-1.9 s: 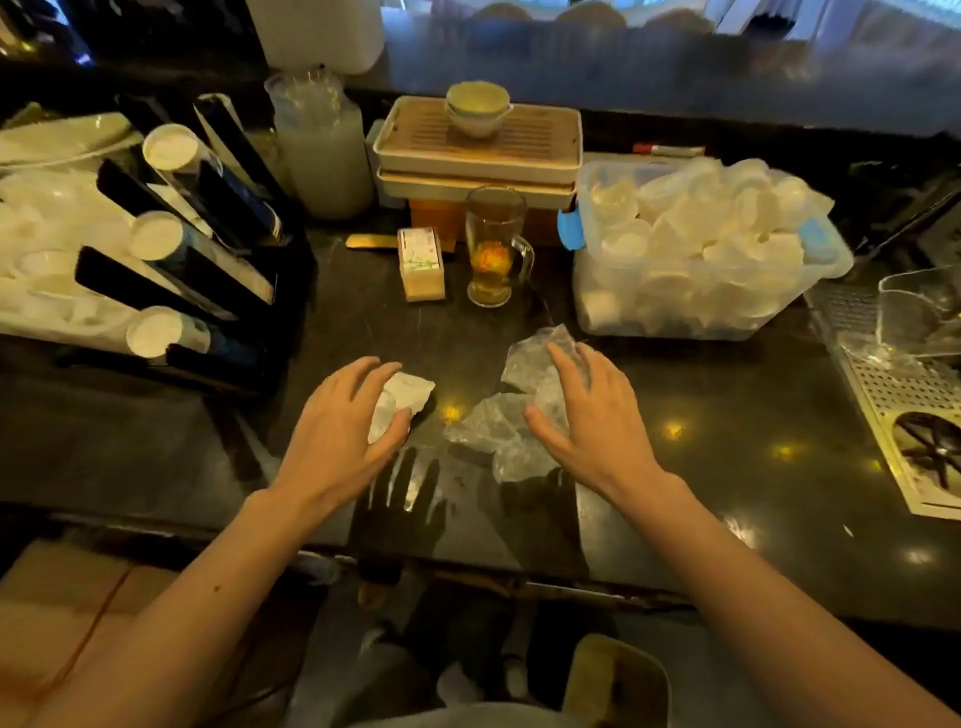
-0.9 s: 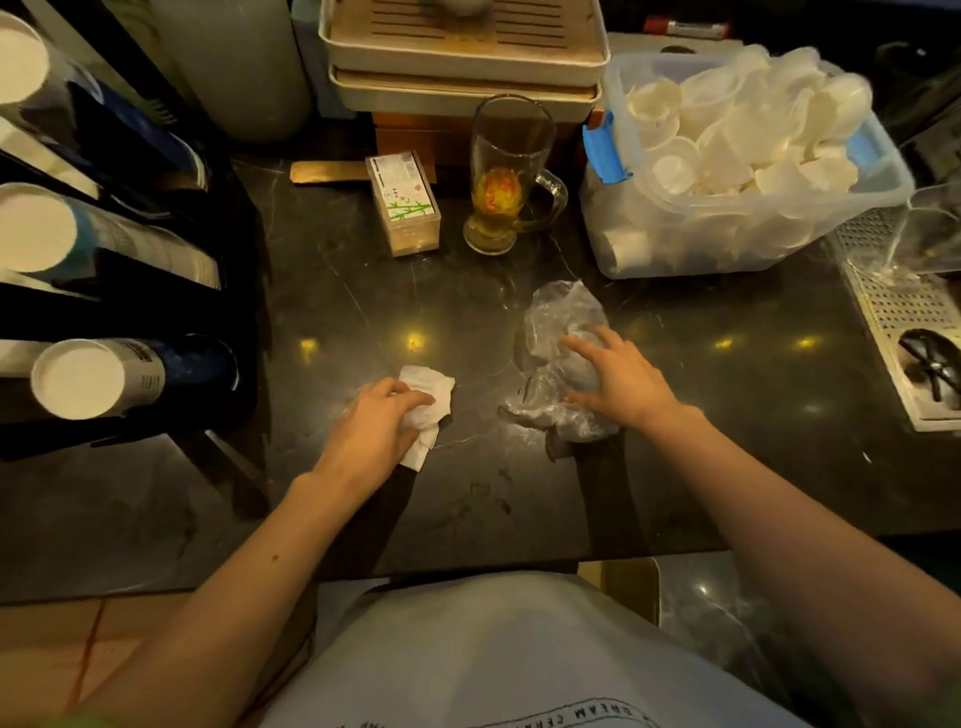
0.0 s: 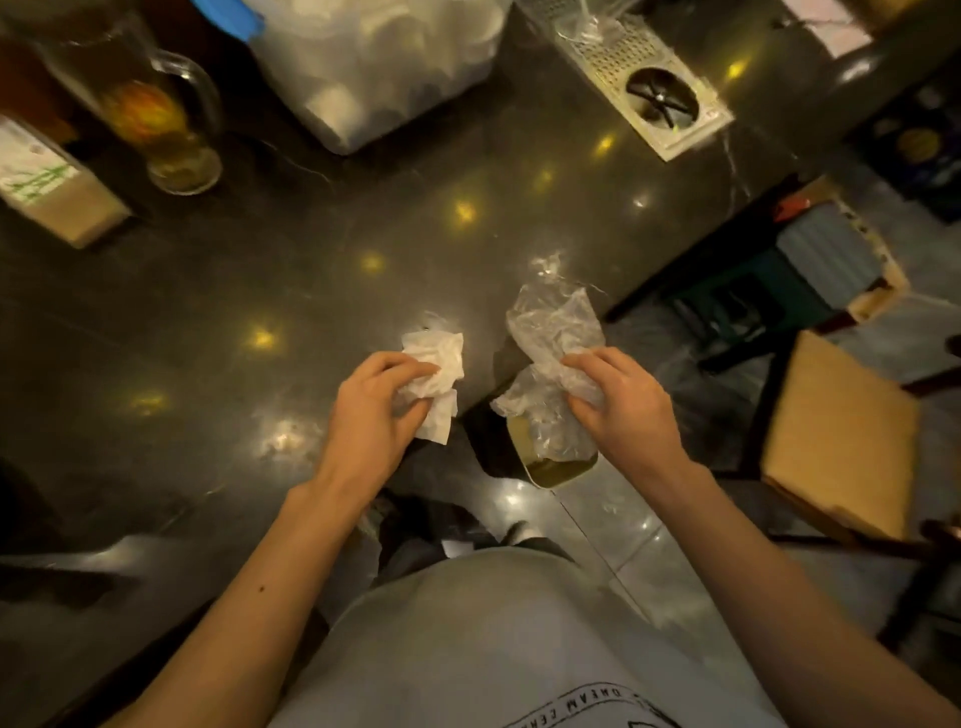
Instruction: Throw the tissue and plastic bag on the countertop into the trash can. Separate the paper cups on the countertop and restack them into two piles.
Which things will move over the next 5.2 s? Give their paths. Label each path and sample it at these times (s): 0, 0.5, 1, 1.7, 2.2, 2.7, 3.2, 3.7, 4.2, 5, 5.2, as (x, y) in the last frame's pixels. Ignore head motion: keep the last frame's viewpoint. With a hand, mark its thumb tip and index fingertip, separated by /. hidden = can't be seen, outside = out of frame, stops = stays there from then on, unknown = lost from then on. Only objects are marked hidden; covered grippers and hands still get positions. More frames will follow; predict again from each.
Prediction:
crumpled white tissue: (435, 378) (647, 487) (613, 443) (539, 443) (530, 433) hidden hidden hidden hidden hidden hidden
clear plastic bag: (550, 368) (701, 478) (666, 462) (550, 442) (539, 438) (529, 436) (529, 436) (529, 436) (529, 436) hidden hidden
left hand: (432, 405)/(440, 374) (639, 509)/(648, 479) (614, 455)/(611, 435) (540, 442)/(534, 430) (530, 431)/(523, 419) (543, 437)/(539, 425) (587, 437)/(578, 426) (748, 423)/(729, 401) outside outside outside
right hand: (574, 399)/(569, 368) (745, 523)/(744, 490) (695, 485)/(694, 463) (574, 452)/(572, 436) (556, 452)/(561, 432) (563, 446)/(568, 424) (613, 446)/(615, 422) (773, 431)/(788, 401) outside outside outside

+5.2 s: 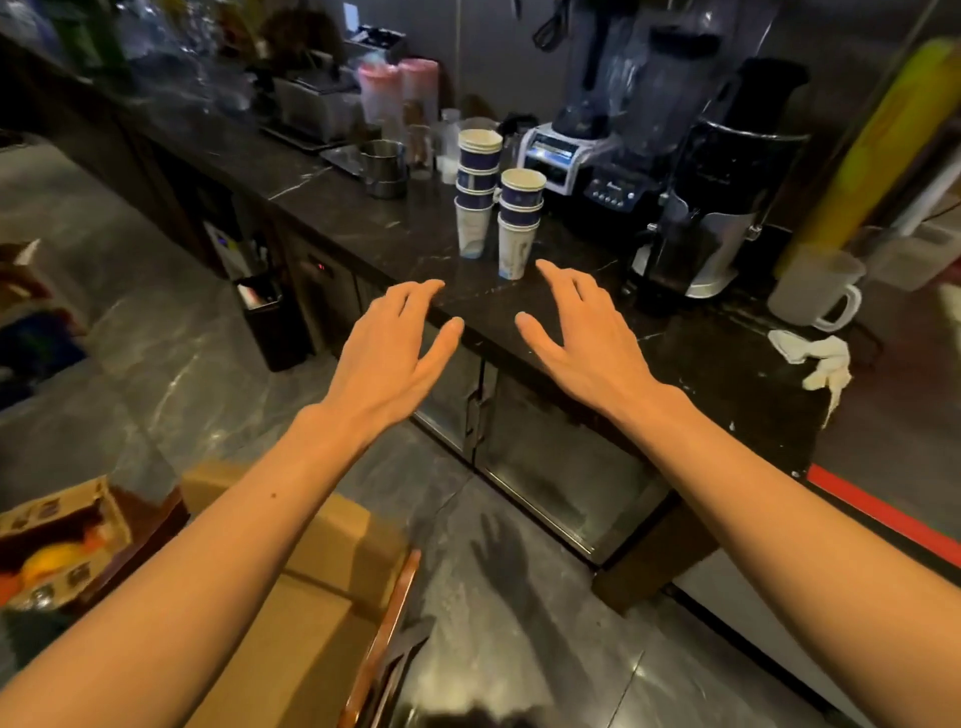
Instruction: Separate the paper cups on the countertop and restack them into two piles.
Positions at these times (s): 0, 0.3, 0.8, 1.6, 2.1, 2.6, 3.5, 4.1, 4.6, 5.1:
white paper cup with light blue base: (522, 182) (522, 182) (522, 182) (522, 182) (521, 169) (585, 134) (563, 203) stops
dark blue paper cup: (521, 198) (521, 198) (521, 198) (521, 198) (521, 198) (521, 198) (521, 198) (554, 138) (563, 222) (540, 201)
left hand: (456, 319)/(438, 280) (490, 254)/(473, 226) (523, 207)/(500, 185) (524, 203)/(510, 178) (525, 201)/(513, 176) (525, 198)/(512, 174) (524, 204)/(511, 183) (524, 218)/(513, 192) stops
right hand: (522, 312)/(542, 256) (539, 249)/(558, 213) (545, 179)/(565, 153) (509, 183)/(538, 163) (510, 178)/(538, 153) (592, 140)/(626, 130) (555, 202)/(599, 186) (552, 140)/(592, 123) (559, 233)/(593, 208) (532, 199)/(561, 172)

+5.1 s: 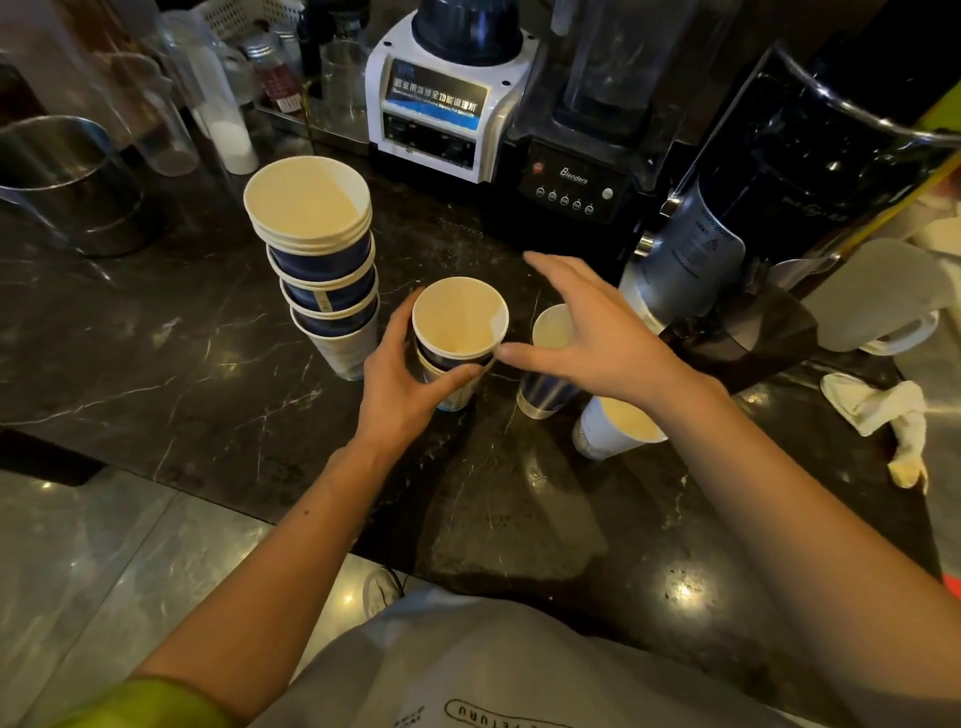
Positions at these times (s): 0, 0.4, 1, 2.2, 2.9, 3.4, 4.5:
white paper cup with sketch print: (459, 318) (459, 318) (449, 316) (755, 328) (716, 365) (672, 404) (672, 404)
dark blue paper cup: (444, 360) (444, 360) (444, 360) (444, 360) (444, 360) (574, 247) (578, 356)
nested pair of white paper cups: (456, 395) (456, 395) (456, 395) (456, 395) (456, 395) (456, 395) (504, 357)
left hand: (476, 365)/(424, 293) (476, 367)/(429, 293) (477, 365)/(433, 292) (491, 381)/(444, 308) (492, 409)/(448, 331) (493, 414)/(454, 336) (516, 387)/(475, 288)
right hand: (497, 349)/(529, 246) (435, 356)/(460, 253) (438, 351)/(444, 333) (792, 336)/(793, 338) (528, 386)/(526, 344) (661, 226)/(648, 225) (513, 406)/(508, 327)

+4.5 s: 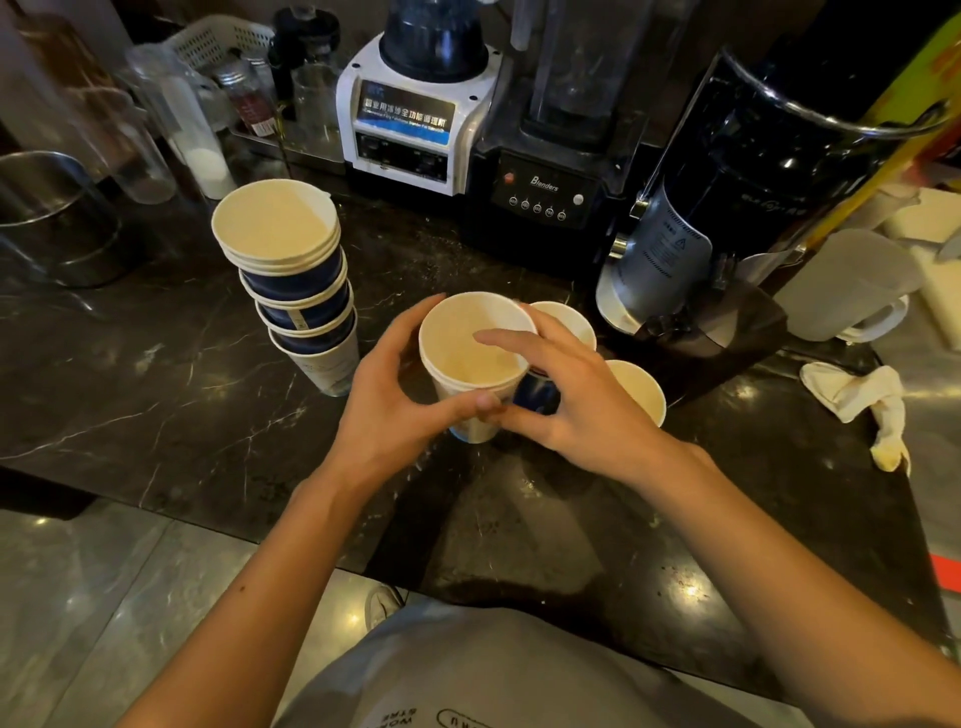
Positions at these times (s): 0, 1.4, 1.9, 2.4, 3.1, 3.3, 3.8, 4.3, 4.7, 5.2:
nested pair of white paper cups: (475, 365) (697, 357) (615, 402) (613, 419) (613, 419) (613, 419) (613, 419) hidden hidden hidden
white paper cup with light blue base: (275, 222) (275, 222) (271, 225) (437, 282) (489, 225) (648, 202) (652, 364) (583, 438) stops
white paper cup with light blue base: hidden hidden hidden hidden hidden (436, 296) (436, 296) (436, 296) (443, 268) (692, 274)
dark blue paper cup: (293, 281) (293, 281) (294, 284) (440, 346) (429, 339) stops
dark blue paper cup with white stripe: (305, 315) (305, 315) (305, 317) (437, 373) (418, 373) stops
dark blue paper cup: (314, 342) hidden hidden (433, 394) hidden hidden hidden hidden hidden hidden
white paper cup with sketch print: (329, 371) (329, 371) (335, 371) (443, 422) stops
left hand: (488, 393)/(445, 298) (349, 324)/(261, 230) (340, 326)/(257, 238) (458, 397)/(414, 289) (457, 354)/(400, 264) (451, 352)/(391, 264) (452, 355)/(395, 270) (457, 358)/(405, 279) (459, 353)/(407, 278) (450, 357)/(399, 277)
right hand: (487, 412)/(478, 335) (684, 393)/(714, 336) (604, 435)/(642, 358) (534, 357)/(551, 279) (571, 235)/(561, 216) (744, 211)/(745, 188) (672, 401)/(663, 393) (494, 339)/(479, 299) (477, 273)/(471, 278) (796, 279)/(780, 276)

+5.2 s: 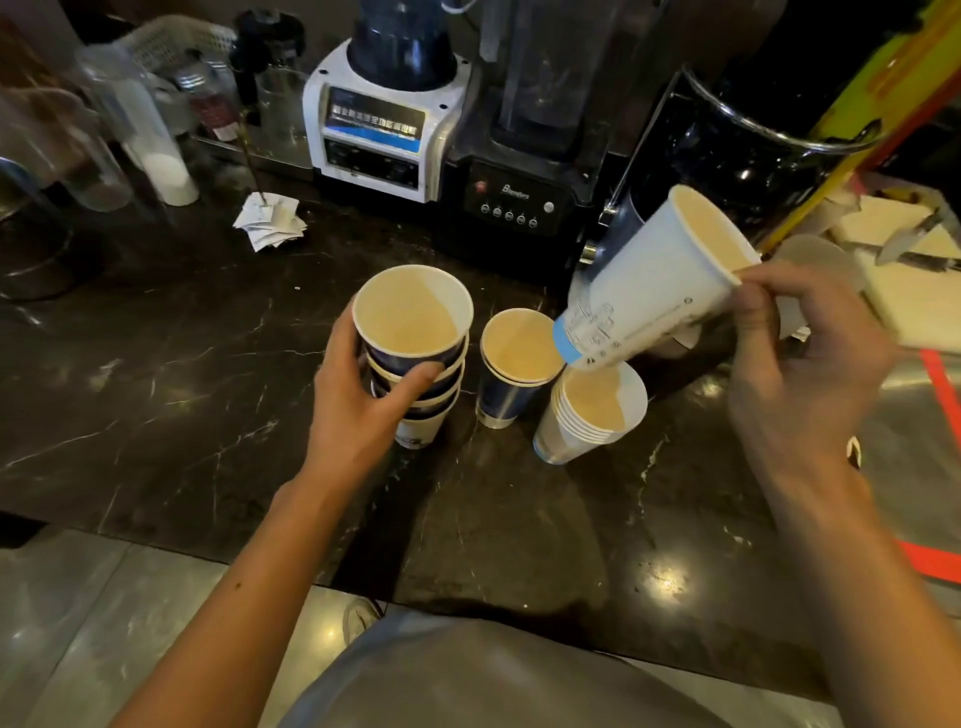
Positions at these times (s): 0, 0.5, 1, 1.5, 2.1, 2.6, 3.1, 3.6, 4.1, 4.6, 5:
white paper cup with light blue base: (658, 281) (587, 395) (582, 390) (582, 390) (582, 390) (582, 390) hidden hidden hidden hidden hidden
dark blue paper cup: (411, 323) (411, 323) (412, 291) (545, 303) (516, 361) (516, 361) (516, 361) (516, 361) (516, 361) hidden hidden
white paper cup with green and blue base: hidden hidden hidden (416, 337) (411, 337) (566, 242) (606, 375) stops
dark blue paper cup with white stripe: (394, 383) (394, 383) (394, 383) (394, 383) (394, 383) (394, 383) (394, 383) (412, 348) (582, 219) (505, 351) (515, 348)
left hand: (426, 366)/(371, 287) (434, 380)/(380, 296) (430, 389)/(376, 301) (432, 387)/(374, 298) (436, 387)/(375, 300) (438, 388)/(380, 300) (438, 400)/(391, 316) (442, 411)/(395, 328) (438, 411)/(391, 328) (441, 409)/(390, 328) (437, 413)/(393, 335)
right hand: (753, 284)/(738, 282) (588, 403)/(582, 385) (479, 278)/(475, 279) (582, 312)/(581, 312) (448, 367)/(435, 373) (675, 234)/(657, 227) (637, 403)/(620, 396) (440, 385)/(429, 367) (642, 235)/(630, 214) (521, 370)/(503, 353) (436, 396)/(433, 401)

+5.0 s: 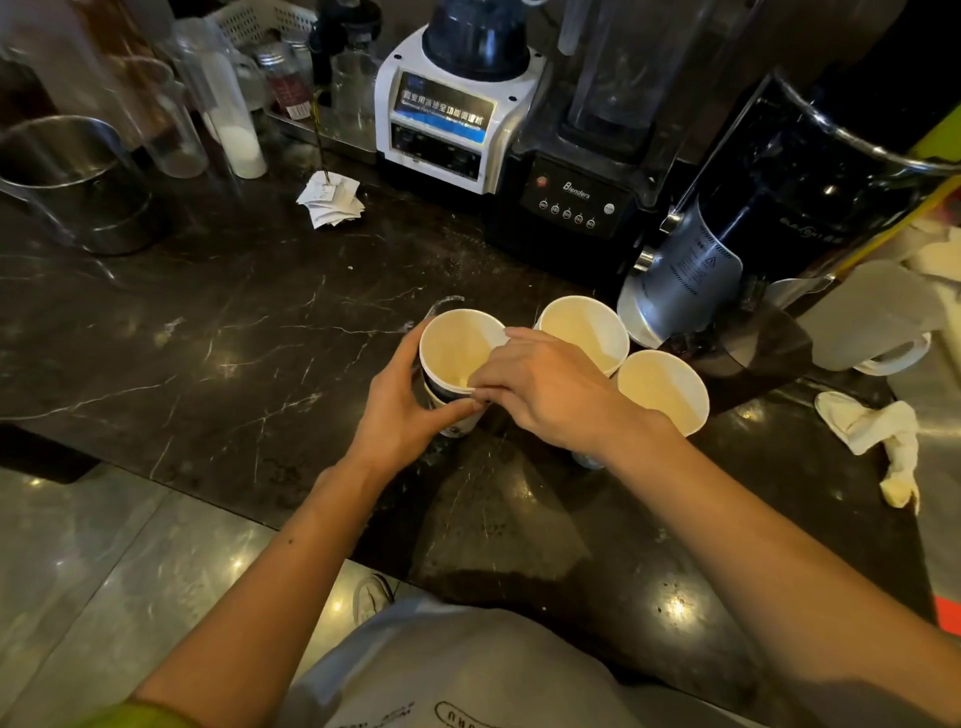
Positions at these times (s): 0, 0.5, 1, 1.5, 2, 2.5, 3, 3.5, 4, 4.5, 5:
white paper cup with light blue base: (459, 351) (654, 233) (730, 342) (628, 414) (628, 414) (628, 414) (628, 414) (628, 414) hidden hidden hidden
dark blue paper cup: (440, 393) (440, 393) (440, 393) (440, 393) (497, 319) (594, 315) (613, 358) (613, 358) (613, 358) (621, 355) (784, 455)
white paper cup with sketch print: (458, 423) (458, 423) (458, 423) (458, 423) (458, 423) (474, 387) (579, 262) (768, 316) (656, 397) (651, 405) (807, 541)
left hand: (483, 405)/(448, 323) (483, 408)/(448, 322) (482, 408)/(445, 323) (484, 419)/(451, 328) (476, 429)/(451, 350) (477, 425)/(448, 348) (571, 311)/(526, 189) (580, 380)/(535, 261) (574, 394)/(529, 285) (569, 405)/(547, 323) (662, 489)/(656, 389)
right hand: (485, 388)/(480, 394) (758, 226)/(741, 226) (828, 350)/(799, 343) (619, 394)/(609, 359) (534, 328)/(522, 313) (610, 346)/(595, 331) (569, 352)/(627, 213) (719, 368)/(824, 274) (646, 441)/(724, 353) (611, 442)/(680, 383) (718, 545)/(821, 518)

